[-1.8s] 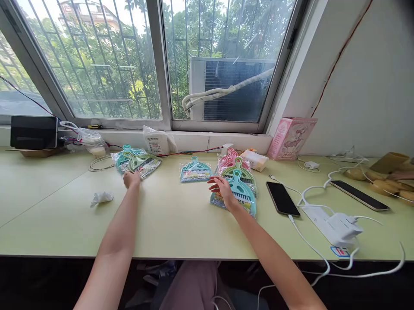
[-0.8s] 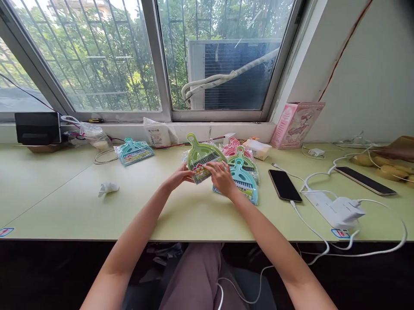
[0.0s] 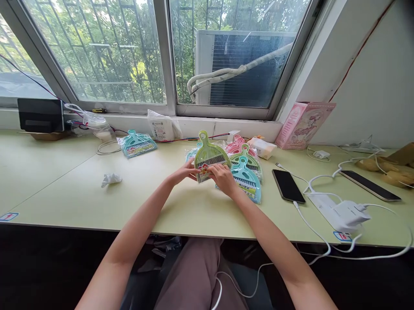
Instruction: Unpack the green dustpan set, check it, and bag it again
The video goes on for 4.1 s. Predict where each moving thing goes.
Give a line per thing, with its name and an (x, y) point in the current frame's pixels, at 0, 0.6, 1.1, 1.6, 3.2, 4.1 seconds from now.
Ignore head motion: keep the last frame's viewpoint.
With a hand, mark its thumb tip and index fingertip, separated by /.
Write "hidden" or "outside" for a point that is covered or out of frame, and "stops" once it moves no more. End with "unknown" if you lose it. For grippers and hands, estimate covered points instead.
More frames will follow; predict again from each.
green dustpan: (210, 157) (200, 148) (201, 147) (207, 156) (207, 167) (213, 162)
green hand brush: (211, 159) (202, 151) (202, 150) (207, 158) (210, 168) (217, 163)
colorful paper label card: (211, 170) (204, 157) (205, 157) (214, 169) (221, 172) (225, 168)
clear plastic bag: (211, 159) (203, 150) (203, 150) (208, 155) (202, 160) (151, 167)
left hand: (200, 171)/(202, 159) (192, 162)/(191, 154) (193, 161)/(192, 150) (199, 168)/(199, 153) (180, 149)/(180, 148) (141, 152)/(124, 147)
right hand: (209, 174)/(207, 173) (210, 172)/(207, 176) (216, 163)/(213, 164) (217, 165)/(222, 165) (218, 165)/(221, 161) (226, 161)/(230, 159)

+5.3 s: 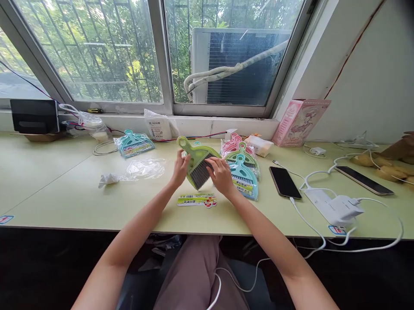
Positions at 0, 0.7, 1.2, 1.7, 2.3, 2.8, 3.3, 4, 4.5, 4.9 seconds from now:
green dustpan: (199, 162) (207, 165) (207, 166) (176, 156) (181, 180) (178, 180) (177, 171) (168, 149) (192, 161) (202, 166)
green hand brush: (201, 167) (211, 167) (211, 170) (228, 158) (219, 180) (211, 182) (210, 183) (207, 182) (208, 171) (204, 172)
right hand: (208, 167)/(204, 160) (211, 167)/(212, 165) (211, 169)/(214, 168) (232, 150)/(233, 154) (217, 164)/(219, 169) (222, 164)/(220, 162) (217, 166)/(219, 169) (213, 165)/(210, 165) (220, 156)/(218, 152) (214, 161)/(213, 159)

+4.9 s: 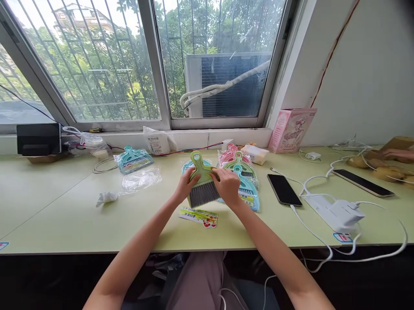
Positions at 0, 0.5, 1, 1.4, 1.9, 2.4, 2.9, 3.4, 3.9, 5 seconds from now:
green dustpan: (201, 178) (203, 182) (204, 184) (204, 180) (181, 171) (179, 171) (183, 174) (184, 171) (189, 172) (193, 176)
green hand brush: (202, 184) (204, 186) (204, 187) (204, 184) (182, 173) (181, 173) (185, 175) (185, 173) (191, 174) (194, 177)
colorful paper label card: (199, 216) (199, 216) (199, 216) (199, 216) (197, 219) (201, 215) (186, 181) (189, 179) (194, 179) (198, 180)
clear plastic bag: (141, 179) (141, 179) (141, 179) (141, 179) (141, 179) (141, 179) (141, 179) (141, 179) (141, 179) (156, 181)
left hand: (201, 174)/(200, 172) (202, 176)/(202, 174) (203, 177)/(203, 177) (201, 176)/(201, 171) (171, 169)/(171, 168) (170, 169)/(169, 170) (180, 174)/(177, 172) (185, 179)/(179, 170) (169, 171)/(168, 168) (172, 182)/(169, 179)
right hand: (211, 173)/(211, 171) (209, 173)/(206, 171) (209, 174)/(208, 171) (209, 172)/(207, 169) (190, 216)/(187, 205) (198, 211)/(192, 198) (194, 169)/(198, 179) (197, 171)/(202, 178) (196, 174)/(200, 173) (200, 176)/(203, 175)

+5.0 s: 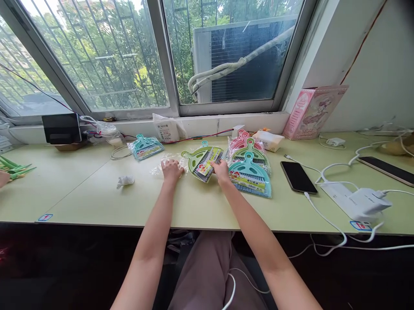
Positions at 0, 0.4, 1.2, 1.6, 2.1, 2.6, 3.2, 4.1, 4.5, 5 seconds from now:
green dustpan: (203, 162) (201, 164) (205, 153) (206, 151) (213, 148) (210, 149) (205, 150) (204, 149) (208, 149) (209, 148)
green hand brush: (204, 163) (203, 164) (207, 154) (207, 152) (214, 150) (211, 151) (207, 152) (206, 152) (210, 151) (210, 150)
colorful paper label card: (209, 164) (207, 166) (211, 157) (212, 157) (219, 156) (216, 156) (211, 156) (209, 156) (214, 156) (215, 155)
clear plastic bag: (168, 166) (167, 160) (198, 143) (203, 141) (211, 140) (208, 140) (203, 144) (202, 144) (207, 145) (208, 145)
left hand: (182, 167)/(179, 165) (174, 160)/(175, 161) (197, 159)/(198, 156) (181, 148)/(185, 145) (209, 165)/(212, 161) (188, 151)/(192, 149) (205, 162)/(204, 156) (205, 163)/(202, 156) (209, 164)/(207, 157) (204, 158)/(203, 153)
right hand: (210, 162)/(213, 161) (206, 164)/(210, 162) (210, 155)/(213, 156) (213, 156)/(216, 156) (221, 155)/(223, 155) (217, 157)/(218, 157) (213, 157)/(216, 155) (208, 156)/(216, 152) (211, 157)/(220, 152) (213, 156)/(221, 150)

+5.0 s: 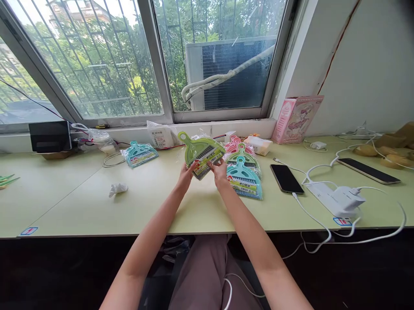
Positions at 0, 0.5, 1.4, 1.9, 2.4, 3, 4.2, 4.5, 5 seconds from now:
green dustpan: (202, 153) (202, 155) (207, 154) (204, 156) (203, 156) (203, 156) (198, 156) (180, 161) (183, 165)
green hand brush: (204, 155) (203, 156) (208, 156) (205, 157) (205, 158) (204, 158) (199, 159) (182, 163) (185, 166)
colorful paper label card: (208, 160) (207, 161) (211, 161) (208, 162) (208, 163) (207, 163) (201, 163) (184, 167) (186, 169)
clear plastic bag: (201, 151) (201, 153) (207, 154) (204, 157) (204, 157) (203, 158) (198, 159) (182, 165) (185, 167)
left hand: (197, 163)/(197, 158) (202, 168)/(199, 160) (197, 162)/(198, 158) (204, 168)/(200, 164) (204, 170)/(201, 165) (205, 170)/(201, 164) (196, 168)/(193, 163) (176, 171)/(176, 166) (175, 174)/(176, 172)
right hand: (206, 161)/(214, 155) (208, 161)/(213, 157) (212, 160)/(217, 157) (210, 161)/(214, 158) (208, 163)/(214, 159) (207, 162)/(214, 158) (207, 163)/(209, 161) (210, 166)/(202, 155) (199, 168)/(198, 168)

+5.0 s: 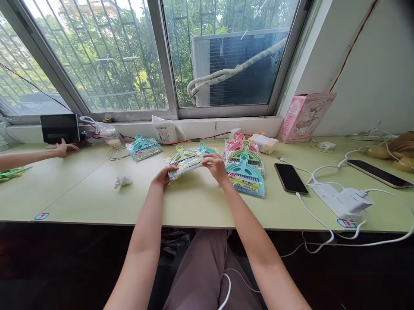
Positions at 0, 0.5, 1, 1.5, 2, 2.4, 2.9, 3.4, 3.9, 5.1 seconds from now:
green dustpan: (186, 160) (192, 160) (192, 158) (194, 159) (205, 148) (203, 148) stops
green hand brush: (188, 161) (193, 161) (194, 159) (195, 160) (205, 150) (203, 150) (201, 150) stops
colorful paper label card: (189, 164) (194, 166) (195, 164) (196, 165) (204, 155) (202, 155) (201, 156) stops
clear plastic bag: (188, 162) (192, 162) (193, 160) (195, 160) (205, 150) (203, 150) stops
left hand: (178, 169)/(179, 166) (187, 170)/(187, 166) (189, 170)/(190, 165) (190, 171)/(191, 166) (186, 156)/(190, 150) (197, 161)/(198, 158) (192, 155)/(194, 160) (189, 154)/(189, 152) (186, 154)/(188, 154) (196, 159)/(188, 158)
right hand: (202, 163)/(201, 164) (206, 158)/(206, 160) (209, 158)/(207, 159) (208, 161)/(209, 159) (219, 157)/(220, 157) (217, 157)/(218, 157) (214, 156)/(215, 157) (212, 157)/(212, 155) (211, 157)/(212, 155) (206, 160)/(210, 158)

